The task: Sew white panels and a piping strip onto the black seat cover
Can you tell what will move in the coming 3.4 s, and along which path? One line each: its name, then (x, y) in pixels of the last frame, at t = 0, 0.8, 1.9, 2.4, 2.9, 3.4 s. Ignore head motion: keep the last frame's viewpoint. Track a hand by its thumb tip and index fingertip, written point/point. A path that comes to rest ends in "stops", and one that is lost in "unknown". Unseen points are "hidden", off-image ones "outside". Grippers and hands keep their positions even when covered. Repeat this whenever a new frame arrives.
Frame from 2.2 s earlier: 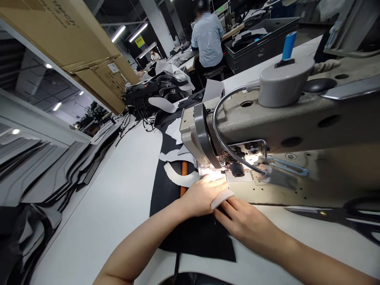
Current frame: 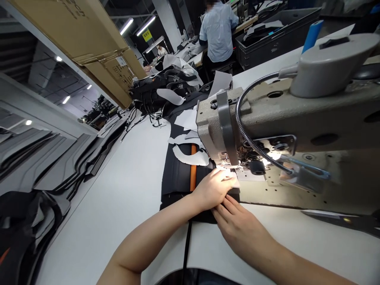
black seat cover with orange stripe and white panels: (189, 150) (187, 149) (185, 144) (167, 167) (144, 197) (116, 234)
left hand: (228, 184)/(234, 186) (229, 189)/(233, 187) (208, 167)/(211, 163) unknown
right hand: (223, 221)/(211, 206) (196, 235)/(196, 207) (197, 236)/(186, 235) unknown

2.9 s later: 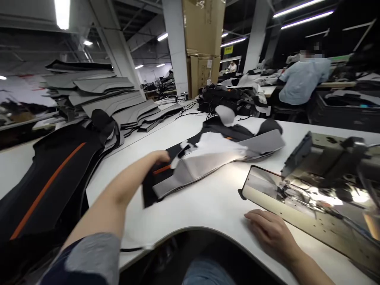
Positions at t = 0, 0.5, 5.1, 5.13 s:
black seat cover with orange stripe and white panels: (211, 163) (188, 171) (196, 180) (196, 180)
right hand: (254, 218)/(247, 216) (254, 201)/(247, 187) unknown

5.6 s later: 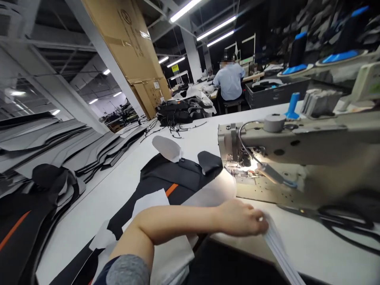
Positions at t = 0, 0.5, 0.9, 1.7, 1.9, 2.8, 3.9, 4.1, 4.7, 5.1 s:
black seat cover with orange stripe and white panels: (163, 202) (163, 202) (166, 198) (168, 197) (168, 198) (171, 198) (175, 205) (177, 204) (181, 202) (183, 199)
translucent white piping strip: (280, 253) (259, 229) (255, 218) (244, 213) (242, 212) (240, 206) (241, 214) (241, 215) (243, 213) (241, 207)
left hand: (257, 229)/(256, 229) (249, 204)/(252, 202) (229, 203)/(235, 182) (226, 190)/(234, 176) (229, 194)/(234, 178) (231, 196)/(232, 178) (226, 211)/(231, 190) (229, 208)/(232, 187) (233, 194)/(234, 189) (229, 185)/(231, 185)

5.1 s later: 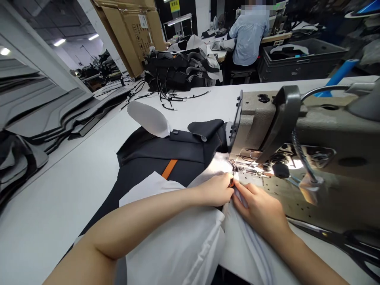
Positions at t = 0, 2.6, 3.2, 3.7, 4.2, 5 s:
black seat cover with orange stripe and white panels: (165, 190) (165, 178) (165, 185) (168, 188) (172, 184) (176, 189)
translucent white piping strip: (251, 236) (240, 209) (254, 241) (249, 237) (246, 231) (258, 237)
left hand: (231, 189)/(233, 187) (232, 244)/(233, 217) (210, 219)/(230, 188) (219, 221)/(234, 188) (227, 212)/(235, 181) (223, 225)/(235, 193)

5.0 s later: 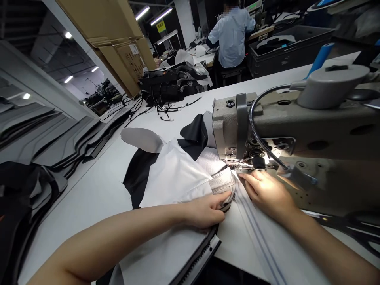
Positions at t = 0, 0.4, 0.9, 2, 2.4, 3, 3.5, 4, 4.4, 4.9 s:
black seat cover with orange stripe and white panels: (175, 194) (175, 192) (177, 190) (176, 192) (173, 187) (182, 189) (182, 187) (183, 187) (184, 181) (182, 184)
translucent white piping strip: (256, 230) (249, 226) (248, 223) (249, 232) (253, 237) (249, 226) (248, 226) (248, 229) (246, 232) (254, 243)
left hand: (219, 221)/(231, 191) (219, 217)/(232, 188) (224, 202)/(233, 181) (218, 213)/(224, 185) (220, 201)/(220, 199) (228, 192)/(234, 189) (221, 201)/(227, 191) (230, 190)/(231, 189) (222, 205)/(226, 192) (228, 186)/(225, 185)
right hand: (247, 183)/(242, 180) (243, 186)/(230, 176) (238, 184)/(232, 176) (241, 184)/(237, 180) (241, 184)/(236, 178) (238, 181)/(231, 174) (240, 181)/(237, 175) (237, 181)/(231, 175) (239, 181)/(237, 181) (237, 185)/(238, 186)

